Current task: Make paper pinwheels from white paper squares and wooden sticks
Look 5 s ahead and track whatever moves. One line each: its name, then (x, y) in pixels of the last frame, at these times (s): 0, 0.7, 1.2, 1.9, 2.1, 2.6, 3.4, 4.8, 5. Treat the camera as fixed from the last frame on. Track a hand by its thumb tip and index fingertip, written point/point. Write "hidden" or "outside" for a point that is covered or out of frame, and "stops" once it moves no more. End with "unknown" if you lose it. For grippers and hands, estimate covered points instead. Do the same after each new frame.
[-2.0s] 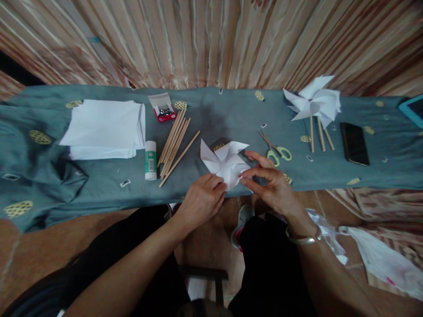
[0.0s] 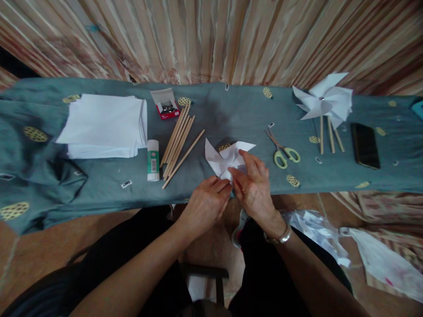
left hand: (228, 195)/(231, 192) (225, 188)/(229, 184) (203, 170)/(209, 165) (194, 155)/(201, 144) (193, 155)/(200, 144) (201, 160)/(209, 153) (284, 218)/(289, 218) (329, 256)/(326, 249) (324, 251)/(319, 247)

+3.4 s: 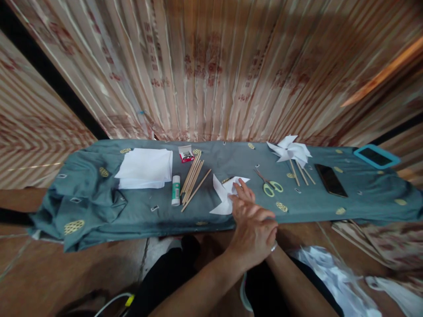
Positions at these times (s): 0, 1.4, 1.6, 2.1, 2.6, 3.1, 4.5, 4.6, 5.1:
left hand: (276, 229)/(281, 229) (312, 252)/(311, 250) (307, 249)/(306, 250) (299, 249)/(298, 250) (313, 262)/(312, 264) (323, 291)/(326, 302) (311, 270)/(307, 271) (312, 269)/(308, 271) (306, 266)/(305, 268)

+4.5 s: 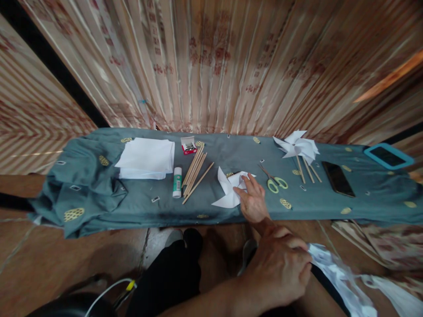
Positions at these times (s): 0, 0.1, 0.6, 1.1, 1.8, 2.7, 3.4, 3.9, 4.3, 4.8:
white paper pinwheel head: (231, 187) (231, 187) (231, 187) (231, 187) (231, 187) (236, 190) (231, 188) (229, 185) (235, 180) (223, 180)
left hand: (315, 268)/(310, 269) (315, 268)/(311, 269) (310, 264)/(308, 266) (288, 236)/(293, 236) (277, 228)/(283, 228) (223, 186)/(226, 178) (216, 188)/(209, 175) (215, 188)/(199, 171) (225, 189)/(221, 177) (228, 189)/(222, 182)
right hand: (242, 195)/(233, 190) (241, 195)/(233, 191) (241, 194)/(232, 191) (242, 193)/(233, 188) (237, 187)/(239, 192) (257, 177)/(254, 173) (244, 191)/(250, 173) (247, 185)/(256, 168) (251, 182)/(259, 168) (243, 184)/(247, 168)

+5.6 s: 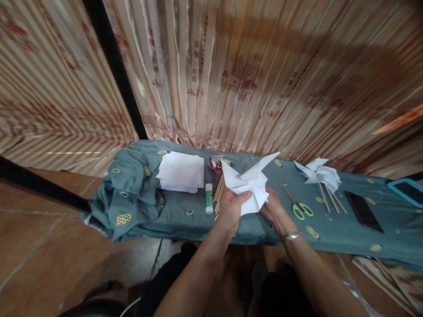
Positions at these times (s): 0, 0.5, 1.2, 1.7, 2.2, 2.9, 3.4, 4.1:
white paper pinwheel head: (248, 182) (177, 168) (181, 167) (186, 168) (182, 166) (192, 167) (215, 171) (224, 176)
small metal thumbtack: hidden hidden hidden hidden hidden (241, 179) (260, 195) (255, 194)
left hand: (255, 190)/(250, 183) (185, 171)/(178, 167) (187, 170)/(181, 168) (192, 170)/(188, 169) (190, 169)/(184, 167) (202, 171)/(196, 170) (224, 177)/(218, 175) (234, 180)/(227, 178)
right hand: (251, 187)/(250, 187) (220, 166)/(216, 166) (218, 163)/(216, 166) (219, 161)/(221, 166) (215, 161)/(221, 165) (241, 180)/(243, 185) (258, 200)/(257, 203) (259, 200)/(253, 197)

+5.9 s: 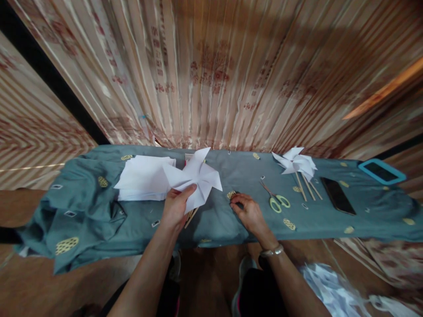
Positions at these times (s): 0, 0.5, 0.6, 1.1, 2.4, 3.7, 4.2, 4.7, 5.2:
white paper pinwheel head: (196, 178) (210, 184) (214, 185) (241, 193) (242, 197) (243, 199) (243, 202) (244, 205) (244, 200)
small metal thumbtack: (231, 203) (243, 197) (245, 197) (250, 200) (246, 203) stops
left hand: (201, 185)/(196, 183) (215, 191)/(210, 186) (220, 192)/(214, 187) (245, 200)/(240, 194) (248, 204)/(243, 200) (249, 207)/(241, 205) (246, 207)/(240, 206) (245, 208)/(238, 209) (245, 207)/(241, 204)
right hand: (232, 204)/(229, 205) (243, 201)/(242, 201) (246, 202)/(245, 200) (253, 204)/(249, 203) (249, 205)/(247, 205) (248, 206)/(266, 180) (247, 207)/(259, 182) (246, 207)/(255, 184) (248, 207)/(256, 185)

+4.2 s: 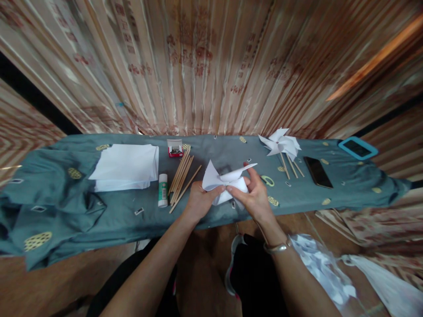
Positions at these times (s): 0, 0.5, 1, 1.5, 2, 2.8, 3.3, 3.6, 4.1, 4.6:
white paper pinwheel head: (225, 182) (226, 185) (226, 181) (224, 181) (224, 181) (225, 181) (225, 180) (226, 184) (225, 185) (232, 201)
left hand: (227, 187)/(222, 186) (226, 187)/(220, 189) (227, 186)/(223, 185) (225, 186)/(223, 186) (224, 186)/(222, 186) (222, 184)/(221, 186) (225, 188)/(223, 186) (228, 192)/(224, 191) (218, 187)/(215, 177) (194, 179)/(198, 172)
right hand: (227, 186)/(242, 163) (227, 186)/(238, 165) (228, 186)/(238, 166) (227, 186)/(235, 167) (226, 185)/(234, 168) (224, 185)/(227, 174) (225, 186)/(229, 176) (225, 188)/(229, 179) (227, 188)/(232, 179) (237, 206)/(239, 187)

